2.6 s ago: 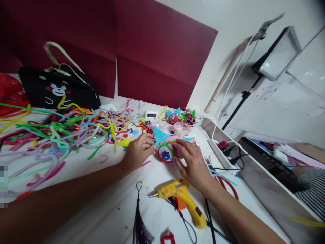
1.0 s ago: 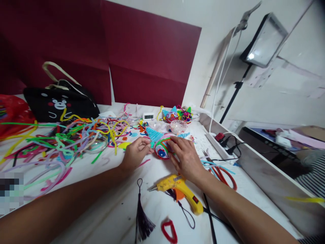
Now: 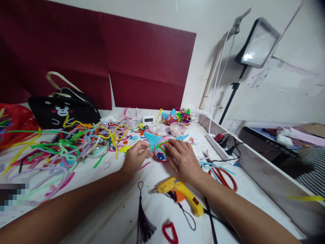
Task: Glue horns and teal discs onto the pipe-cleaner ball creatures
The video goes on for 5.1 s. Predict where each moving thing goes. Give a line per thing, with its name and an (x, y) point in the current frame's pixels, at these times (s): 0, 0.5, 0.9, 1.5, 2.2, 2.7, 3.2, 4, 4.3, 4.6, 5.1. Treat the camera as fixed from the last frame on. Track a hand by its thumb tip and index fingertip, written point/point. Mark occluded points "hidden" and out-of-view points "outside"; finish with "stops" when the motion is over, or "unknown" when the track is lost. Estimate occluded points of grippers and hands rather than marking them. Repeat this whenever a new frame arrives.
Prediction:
left hand: (151, 148)/(148, 148) (151, 149)/(148, 148) (151, 149)/(148, 149) (151, 150)/(148, 149) (151, 150)/(148, 148) (151, 151)/(149, 148) (153, 154)/(149, 148) (151, 157)/(149, 148) stops

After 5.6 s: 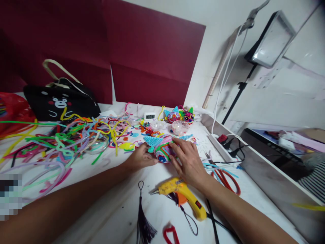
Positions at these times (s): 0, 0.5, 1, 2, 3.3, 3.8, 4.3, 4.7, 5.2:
rainbow pipe-cleaner creature with long blue horns: (164, 149) (166, 148) (166, 149) (167, 149) (174, 136) (182, 129) (184, 124) (182, 121) (169, 117)
left hand: (158, 160)/(156, 147) (160, 158)/(157, 146) (160, 158)/(156, 148) (160, 157)/(156, 147) (169, 147)/(162, 130) (181, 142)/(178, 130) (185, 133)/(180, 120) (182, 129)/(178, 117) (170, 123)/(163, 115)
right hand: (171, 156)/(169, 145) (171, 155)/(169, 143) (172, 153)/(170, 140) (175, 159)/(168, 136) (181, 147)/(174, 117) (187, 139)/(182, 113) (189, 132)/(183, 108) (187, 128)/(183, 105) (196, 104)/(198, 103)

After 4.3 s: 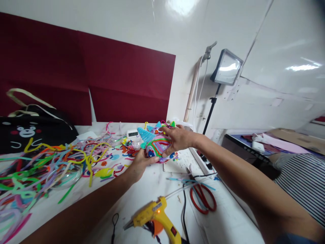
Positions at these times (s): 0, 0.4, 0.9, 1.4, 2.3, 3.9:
rainbow pipe-cleaner creature with long blue horns: (159, 147) (158, 144) (145, 141) (141, 140) (140, 139) (142, 124)
dark pipe-cleaner creature with green horns: (171, 126) (171, 126) (171, 126) (170, 130) (179, 128) (180, 129)
left hand: (159, 157)/(156, 142) (157, 152)/(155, 139) (145, 148)/(141, 138) (140, 147)/(136, 137) (141, 145)/(136, 137) (141, 130)/(131, 135)
right hand: (163, 156)/(159, 130) (161, 152)/(158, 128) (174, 122)/(176, 121) (172, 130)/(174, 129) (180, 131)/(183, 130) (156, 129)/(157, 129)

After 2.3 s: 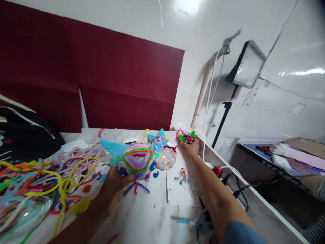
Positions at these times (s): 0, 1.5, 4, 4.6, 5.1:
rainbow pipe-cleaner creature with long blue horns: (137, 160) (140, 138) (157, 131) (159, 133) (159, 135)
red pipe-cleaner creature with short blue horns: (158, 141) (158, 142) (175, 133) stops
left hand: (136, 172)/(132, 156) (139, 147)/(124, 154) (161, 135)/(153, 128) (162, 136)/(155, 130) (158, 134)/(157, 134)
right hand: (187, 142)/(191, 140) (158, 138)/(160, 138) (163, 129)/(163, 131) (161, 130)/(162, 131) unknown

